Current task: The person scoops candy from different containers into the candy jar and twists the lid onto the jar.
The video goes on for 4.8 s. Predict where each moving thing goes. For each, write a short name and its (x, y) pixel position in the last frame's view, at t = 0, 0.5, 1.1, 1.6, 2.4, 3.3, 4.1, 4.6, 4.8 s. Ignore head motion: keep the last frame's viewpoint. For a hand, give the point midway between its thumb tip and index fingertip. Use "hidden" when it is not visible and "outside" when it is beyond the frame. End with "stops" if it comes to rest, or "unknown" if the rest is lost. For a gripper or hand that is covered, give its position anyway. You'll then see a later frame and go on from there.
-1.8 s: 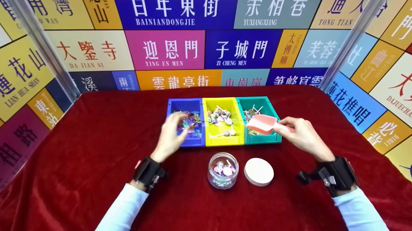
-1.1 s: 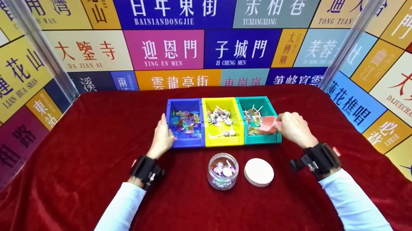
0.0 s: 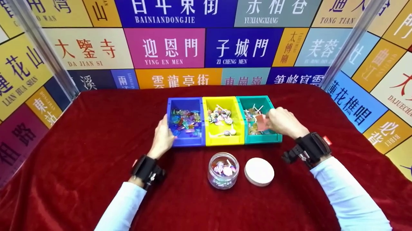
pink plastic scoop: (261, 123) (264, 124) (260, 126) (257, 125) (255, 120) (258, 119) (261, 120) (253, 128) (248, 135)
left hand: (174, 122) (174, 122) (174, 122) (173, 121) (173, 121) (176, 117) (203, 125) (220, 143) (223, 150)
right hand: (274, 121) (274, 121) (274, 122) (269, 125) (265, 124) (269, 125) (274, 127) (268, 133) (265, 137)

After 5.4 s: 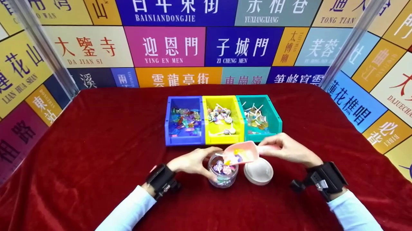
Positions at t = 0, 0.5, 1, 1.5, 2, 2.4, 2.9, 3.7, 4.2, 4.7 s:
pink plastic scoop: (244, 153) (245, 154) (245, 154) (245, 154) (246, 153) (244, 152) (243, 129) (230, 128) (226, 127) (221, 124)
left hand: (224, 161) (225, 163) (224, 164) (224, 163) (224, 163) (223, 158) (204, 128) (172, 117) (172, 121) (173, 121)
right hand: (262, 150) (262, 150) (261, 153) (261, 153) (263, 150) (263, 148) (259, 130) (242, 127) (239, 124) (233, 120)

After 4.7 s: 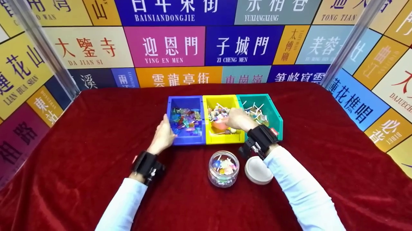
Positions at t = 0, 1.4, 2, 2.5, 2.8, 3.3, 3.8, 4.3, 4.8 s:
pink plastic scoop: (221, 123) (219, 118) (219, 116) (219, 115) (219, 114) (223, 113) (226, 113) (233, 121) (238, 145)
left hand: (174, 121) (173, 120) (174, 120) (173, 120) (173, 120) (174, 118) (187, 113) (210, 125) (224, 147)
right hand: (233, 120) (226, 118) (227, 119) (230, 116) (230, 115) (233, 116) (237, 118) (250, 126) (258, 145)

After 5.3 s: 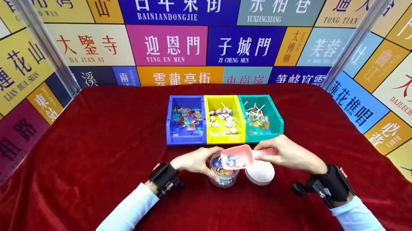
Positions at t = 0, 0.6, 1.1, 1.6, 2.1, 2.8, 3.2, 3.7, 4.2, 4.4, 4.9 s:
pink plastic scoop: (239, 157) (241, 157) (243, 153) (228, 133) (198, 127) (193, 127) (194, 127) (193, 128) (190, 128) (188, 126) (182, 121)
left hand: (227, 163) (226, 162) (225, 161) (199, 119) (176, 113) (175, 118) stops
right hand: (258, 154) (258, 154) (261, 152) (245, 133) (214, 124) (202, 116) (198, 111) (196, 112) (195, 121) (192, 121) (187, 121)

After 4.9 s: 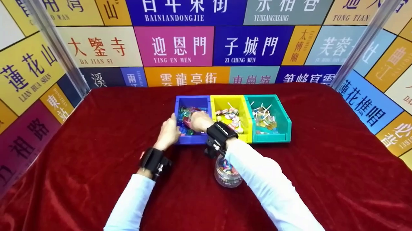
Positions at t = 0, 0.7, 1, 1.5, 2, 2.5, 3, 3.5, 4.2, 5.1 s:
pink plastic scoop: (189, 121) (190, 118) (191, 116) (192, 114) (195, 111) (207, 109) (227, 127) (240, 145) (249, 157) (253, 154)
left hand: (180, 117) (181, 118) (181, 118) (181, 118) (181, 116) (186, 109) (208, 124) (223, 141) (234, 163) (233, 163)
right hand: (193, 121) (202, 120) (204, 118) (203, 115) (206, 116) (222, 117) (243, 131) (259, 146) (267, 154) (270, 151)

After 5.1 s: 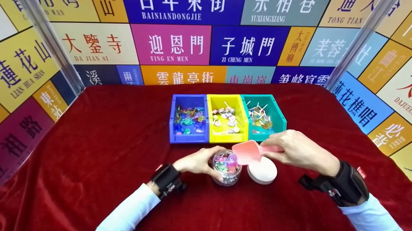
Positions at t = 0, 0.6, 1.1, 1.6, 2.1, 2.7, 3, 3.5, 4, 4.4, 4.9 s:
pink plastic scoop: (248, 153) (248, 148) (214, 120) (196, 125) (192, 127) stops
round white jar lid: (262, 170) (262, 170) (262, 170) (262, 170) (262, 170) (262, 170) (262, 170) (261, 170) (259, 159) (231, 160) (226, 162)
right hand: (266, 150) (266, 145) (232, 121) (208, 121) (206, 128) (208, 128) (230, 131) (259, 168) (256, 155) (231, 158) (225, 162)

